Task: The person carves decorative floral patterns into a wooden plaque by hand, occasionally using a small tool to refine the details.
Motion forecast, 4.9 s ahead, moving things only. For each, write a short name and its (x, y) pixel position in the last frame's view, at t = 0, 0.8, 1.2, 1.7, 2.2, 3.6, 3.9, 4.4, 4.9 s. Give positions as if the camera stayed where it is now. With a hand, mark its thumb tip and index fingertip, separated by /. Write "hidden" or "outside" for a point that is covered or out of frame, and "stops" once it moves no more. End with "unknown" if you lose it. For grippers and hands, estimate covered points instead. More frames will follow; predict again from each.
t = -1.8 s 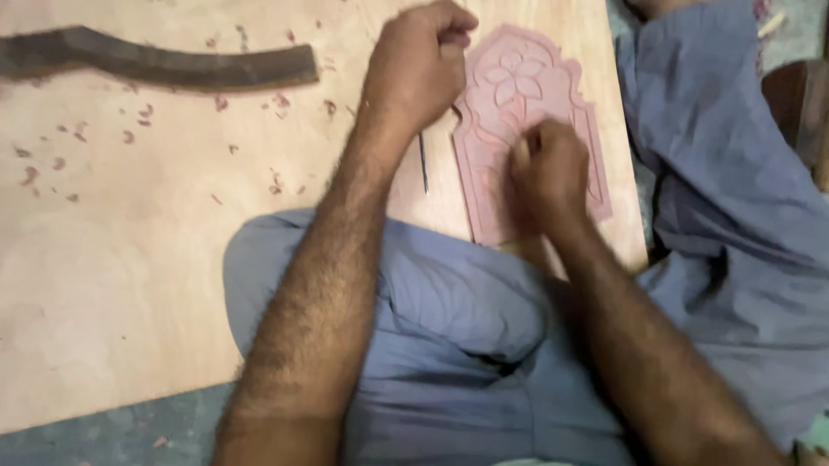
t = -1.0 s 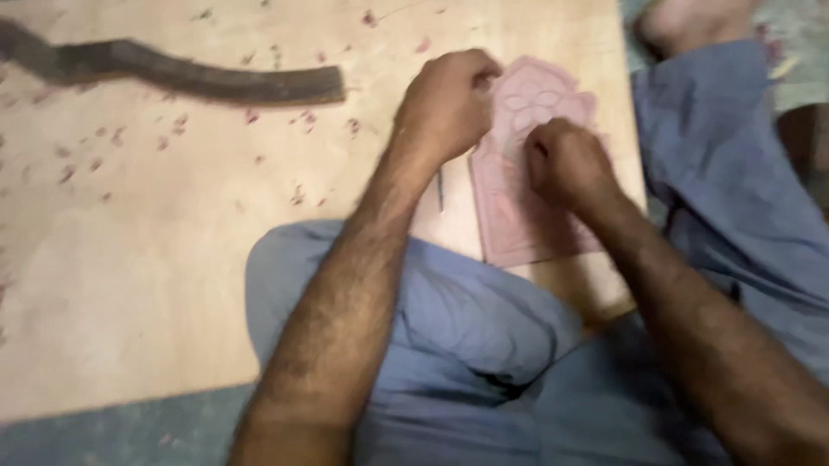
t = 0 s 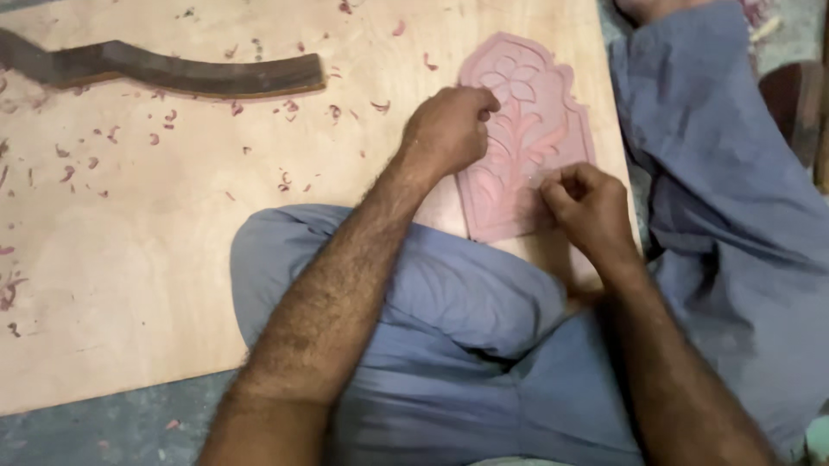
small hand carving tool: (541, 183) (551, 147) hidden hidden hidden hidden hidden hidden (544, 92)
left hand: (476, 120)/(490, 109) (508, 138)/(522, 129) (412, 59)/(437, 36) (402, 46)/(424, 22) (422, 49)/(439, 25) (428, 57)/(444, 41) (421, 66)/(434, 46) (438, 77)/(450, 57) (457, 137)/(480, 108)
right hand: (544, 190)/(547, 186) (556, 147)/(556, 145) (522, 111)/(522, 110) (510, 106)/(512, 110) (507, 104)/(507, 110) (506, 108)/(514, 110) (505, 111)/(514, 113) (506, 111)/(513, 110) (548, 94)/(556, 91)

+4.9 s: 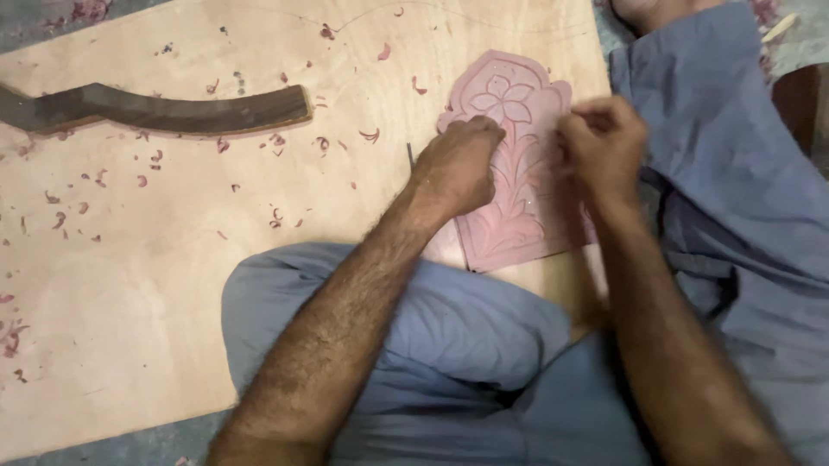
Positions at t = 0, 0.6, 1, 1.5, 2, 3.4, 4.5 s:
small hand carving tool: (562, 119) (553, 135) (506, 128) hidden hidden hidden (511, 125)
left hand: (474, 169)/(497, 138) (489, 156)/(498, 155) (409, 68)/(433, 52) (413, 72)/(434, 54) (409, 63)/(425, 45) (440, 81)/(453, 75) (419, 70)/(444, 51)
right hand: (567, 121)/(575, 118) (554, 133)/(557, 129) (512, 130)/(515, 126) (498, 135)/(505, 132) (508, 139)/(516, 138) (499, 124)/(502, 111) (511, 131)/(515, 121)

